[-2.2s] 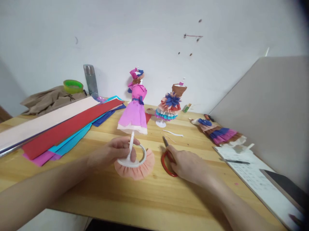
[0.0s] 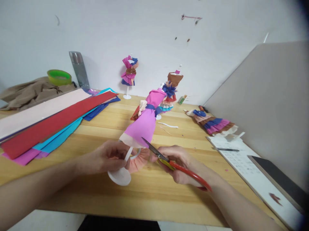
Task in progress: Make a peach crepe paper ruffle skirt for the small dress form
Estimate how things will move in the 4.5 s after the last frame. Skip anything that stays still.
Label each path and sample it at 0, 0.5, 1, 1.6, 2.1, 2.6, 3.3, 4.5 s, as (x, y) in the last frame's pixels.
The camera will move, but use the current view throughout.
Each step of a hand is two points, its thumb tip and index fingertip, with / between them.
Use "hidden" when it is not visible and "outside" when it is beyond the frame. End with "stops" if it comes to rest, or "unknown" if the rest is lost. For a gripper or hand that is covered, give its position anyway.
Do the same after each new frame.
left hand: (130, 164)/(137, 157) (130, 163)/(134, 159) (127, 160)/(124, 163) (125, 160)/(122, 162) (121, 156)/(122, 159) (118, 153)/(119, 156) (121, 150)/(121, 153) (118, 148)/(120, 151)
right hand: (169, 183)/(152, 166) (167, 182)/(149, 163) (168, 182)/(156, 167) (170, 184)/(156, 169) (170, 182)/(158, 170) (169, 187)/(161, 170) stops

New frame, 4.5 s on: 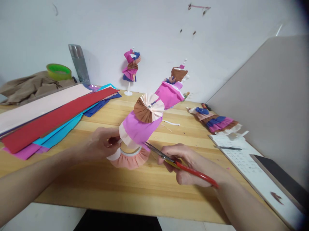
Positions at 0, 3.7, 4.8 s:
right hand: (168, 185)/(162, 168) (165, 179)/(157, 166) (170, 176)/(159, 165)

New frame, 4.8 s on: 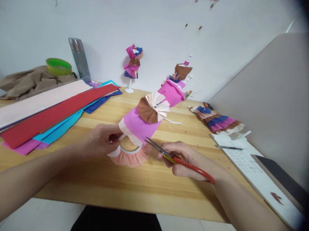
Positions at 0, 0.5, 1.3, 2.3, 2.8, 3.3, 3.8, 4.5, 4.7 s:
small dress form in a magenta paper dress with a rosette: (149, 114) (151, 116) (153, 118) (153, 118) (149, 114) (150, 114) (153, 118) (154, 120) (154, 120)
left hand: (118, 141)/(117, 142) (118, 142)/(118, 143) (118, 143)/(119, 144) (118, 142)/(119, 144) (121, 140)/(122, 142) (122, 141)/(121, 144) (121, 142)/(123, 145) (120, 143)/(127, 144) (120, 144)/(126, 145)
right hand: (172, 175)/(161, 163) (171, 177)/(157, 163) (163, 176)/(160, 165) (169, 178)/(160, 165) (170, 176)/(159, 164) (170, 171)/(159, 163) (169, 176)/(158, 164) (168, 178)/(157, 165) (167, 179)/(157, 165)

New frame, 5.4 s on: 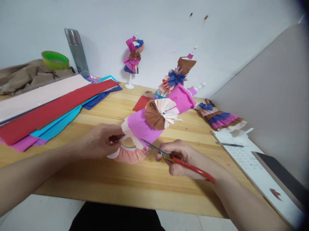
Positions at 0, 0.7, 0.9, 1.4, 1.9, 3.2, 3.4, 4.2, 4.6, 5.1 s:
left hand: (120, 140)/(126, 142) (120, 141)/(124, 142) (119, 141)/(123, 143) (117, 141)/(122, 143) (114, 140)/(117, 144) (117, 141)/(123, 144) stops
right hand: (170, 176)/(158, 164) (167, 176)/(161, 165) (167, 176)/(161, 165) (167, 175)/(163, 166) (167, 177)/(158, 163) (169, 176)/(157, 163) (165, 174)/(156, 163) (164, 173)/(156, 163) (164, 172)/(157, 165) (164, 179)/(155, 165)

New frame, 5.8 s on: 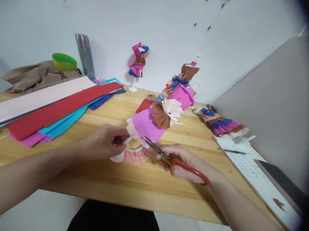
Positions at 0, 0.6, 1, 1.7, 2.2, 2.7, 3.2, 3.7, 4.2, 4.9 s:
left hand: (122, 144)/(122, 146) (122, 145)/(119, 146) (123, 147)/(123, 149) (123, 147)/(120, 149) (123, 147)/(125, 150) (122, 147)/(124, 149) (123, 147)/(129, 149) (123, 147)/(123, 150) (122, 148)/(126, 150) (126, 148)/(121, 151)

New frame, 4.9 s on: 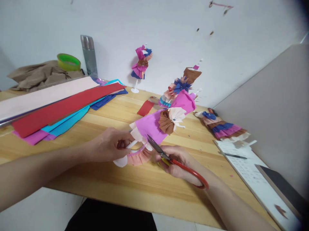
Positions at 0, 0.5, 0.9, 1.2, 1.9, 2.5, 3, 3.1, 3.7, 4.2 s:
red-handled scissors: (173, 162) (171, 162) (171, 162) (170, 161) (170, 163) (169, 161) (167, 162) (167, 162) (167, 161) (169, 168)
left hand: (128, 149)/(122, 151) (125, 150)/(134, 150) (127, 150)/(134, 151) (126, 150)/(134, 151) (125, 149)/(133, 149) (128, 148)/(129, 150) (126, 148)/(124, 150) stops
right hand: (170, 172)/(157, 164) (168, 171)/(155, 164) (167, 171)/(155, 164) (162, 171)/(157, 165) (167, 174)/(156, 166) (166, 172)/(153, 164) (163, 173)/(153, 165) (164, 173)/(153, 165) (161, 170)/(155, 166) (155, 181)/(155, 174)

